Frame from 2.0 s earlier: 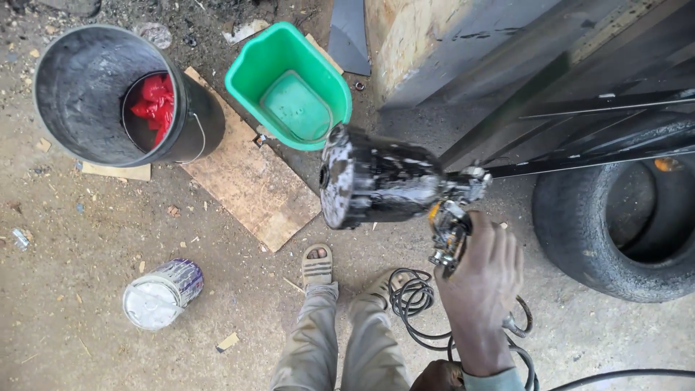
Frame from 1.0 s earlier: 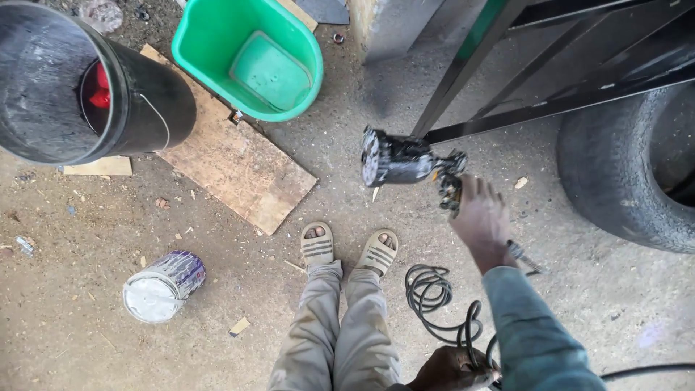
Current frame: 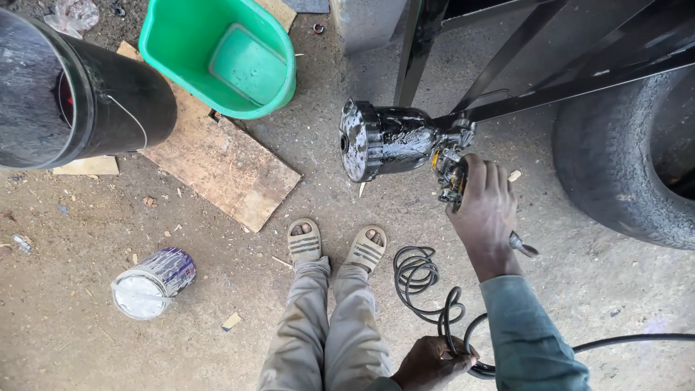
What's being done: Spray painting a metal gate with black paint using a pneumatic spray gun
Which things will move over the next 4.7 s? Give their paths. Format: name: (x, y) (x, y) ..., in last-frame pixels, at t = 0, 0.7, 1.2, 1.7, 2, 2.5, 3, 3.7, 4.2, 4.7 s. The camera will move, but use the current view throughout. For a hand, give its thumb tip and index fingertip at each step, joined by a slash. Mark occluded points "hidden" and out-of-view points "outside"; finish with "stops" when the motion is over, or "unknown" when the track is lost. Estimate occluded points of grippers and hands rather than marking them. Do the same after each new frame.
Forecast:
paint spray gun with black cup: (418, 147) (442, 167) (502, 168) (441, 176) (460, 157) (406, 169) hidden hidden (117, 100) hidden
coiled black air hose: (445, 317) (461, 322) (469, 320) (452, 316) (435, 298) (385, 294) (299, 309) (300, 260) (295, 283) (303, 265)
left hand: (472, 363)/(475, 360) (478, 357)/(480, 354) (485, 359)/(488, 357) (467, 352)/(469, 348) (440, 332)/(440, 327) (377, 309)/(376, 291) (337, 352)/(340, 325) (332, 328)/(332, 305) (335, 347)/(335, 323) (332, 332)/(332, 310)
right hand: (460, 195)/(466, 156) (488, 205)/(488, 166) (547, 180)/(571, 153) (488, 216)/(491, 178) (517, 212)/(542, 152) (474, 309)/(614, 165) unknown

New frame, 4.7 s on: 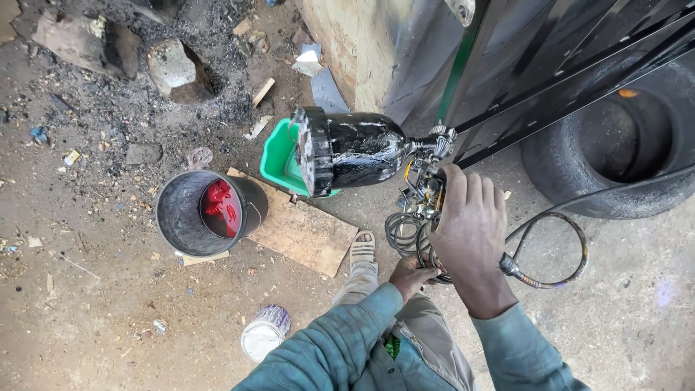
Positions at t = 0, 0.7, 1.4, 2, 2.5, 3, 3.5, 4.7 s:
paint spray gun with black cup: (386, 160) (371, 163) (380, 178) (317, 141) (327, 144) (293, 54) outside outside
coiled black air hose: (418, 248) (410, 246) (412, 250) (483, 248) (477, 254) (475, 246) (431, 235) (455, 236)
left hand: (439, 271)/(436, 264) (437, 272)/(434, 264) (437, 269)/(434, 262) (431, 261)/(430, 245) (415, 244)/(413, 231) (429, 255)/(426, 244) (435, 252)/(431, 246) (455, 250)/(453, 239)
right hand: (446, 219)/(449, 170) (419, 214)/(434, 173) (433, 227)/(433, 187) (408, 209)/(413, 146) (406, 228)/(421, 170) (386, 175)/(402, 103) (489, 197)/(514, 120) outside

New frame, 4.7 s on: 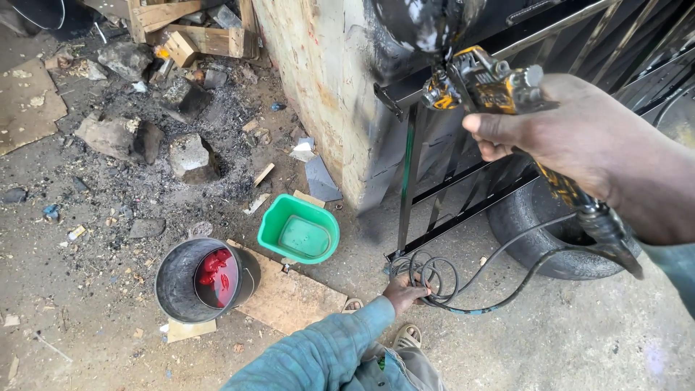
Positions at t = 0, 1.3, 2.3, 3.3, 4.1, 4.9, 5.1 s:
paint spray gun with black cup: (467, 65) outside outside (535, 280) (576, 337) outside outside
coiled black air hose: (429, 279) (424, 265) (417, 259) (414, 299) (416, 341) outside outside
left hand: (430, 291)/(427, 283) (425, 277)/(423, 271) (416, 272)/(415, 265) (423, 318)/(423, 312) (429, 349)/(429, 350) outside outside
right hand: (459, 120)/(478, 145) (570, 58)/(567, 59) (631, 10)/(628, 13) (494, 310)/(497, 295) (531, 360)/(520, 340) outside outside

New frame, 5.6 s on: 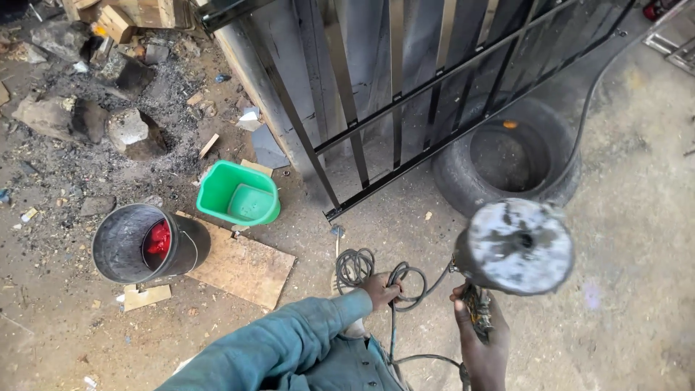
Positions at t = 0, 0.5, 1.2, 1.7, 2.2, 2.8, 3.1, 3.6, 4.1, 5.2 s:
paint spray gun with black cup: (494, 266) (387, 138) (361, 21) (359, 64) (361, 97) (363, 116) (372, 108) (418, 58) (416, 89) outside
coiled black air hose: (386, 280) (398, 250) (388, 195) (368, 184) (365, 197) (361, 199) (362, 196) (394, 173) (415, 168) (418, 163)
left hand: (398, 289)/(402, 291) (395, 241)/(397, 248) (395, 204)/(391, 208) (373, 197)/(371, 205) (369, 207)/(366, 215) (363, 209)/(362, 214) (364, 206)/(364, 210) (395, 185)/(395, 192) (421, 177)/(421, 184) (426, 170)/(421, 177)
right hand: (458, 302)/(458, 291) (427, 173)/(428, 131) (405, 62)/(405, 15) (402, 101)/(396, 53) (394, 130)/(393, 93) (390, 150)/(391, 118) (402, 142)/(403, 108) (444, 99)/(452, 55) (445, 118)/(447, 88) (470, 18)/outside

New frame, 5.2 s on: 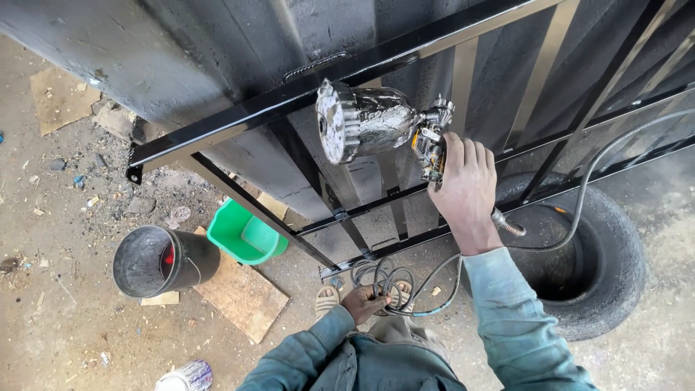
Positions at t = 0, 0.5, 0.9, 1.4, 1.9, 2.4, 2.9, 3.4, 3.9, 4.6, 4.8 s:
paint spray gun with black cup: (396, 125) (412, 174) (467, 169) (479, 112) (468, 146) (517, 166) (617, 133) (639, 99) (621, 109) (681, 27) (643, 66)
coiled black air hose: (387, 285) (397, 284) (402, 286) (410, 281) (412, 280) (417, 278) (461, 270) (612, 278) (556, 255) (558, 243) (557, 241)
left hand: (389, 299)/(387, 300) (398, 298)/(398, 298) (407, 303)/(407, 300) (409, 293)/(410, 293) (412, 295)/(410, 294) (419, 294)/(417, 294) (460, 298)/(460, 295) (568, 316)/(569, 297) (533, 280)/(548, 274) (544, 270)/(542, 259) (544, 270)/(543, 260)
right hand: (441, 178)/(449, 137) (449, 212)/(455, 177) (496, 211)/(505, 181) (513, 163)/(535, 122) (497, 189)/(515, 151) (532, 211)/(552, 184) (613, 178)/(643, 159) (657, 152)/(685, 114) (647, 152)/(672, 116) outside (665, 117)/outside

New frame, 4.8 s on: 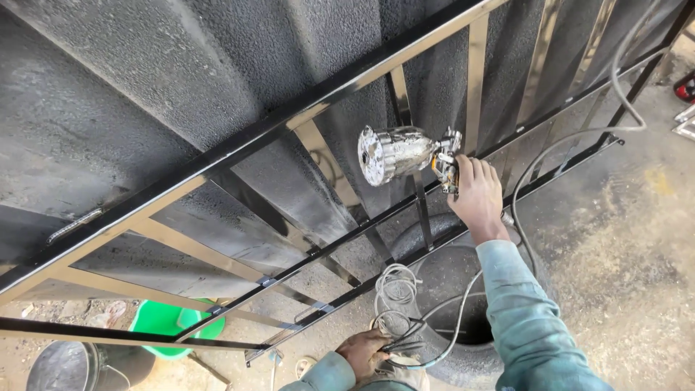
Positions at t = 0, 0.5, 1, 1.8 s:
paint spray gun with black cup: (418, 153) (429, 192) (476, 154) (480, 93)
coiled black air hose: (402, 317) (405, 344) (401, 324) (401, 289)
left hand: (386, 354)/(392, 339) (383, 365)/(387, 352) (383, 354)/(387, 339) (400, 338)/(401, 327)
right hand: (451, 193)/(461, 156) (459, 228)/(465, 199) (494, 207)/(510, 174) (504, 141)/(525, 102)

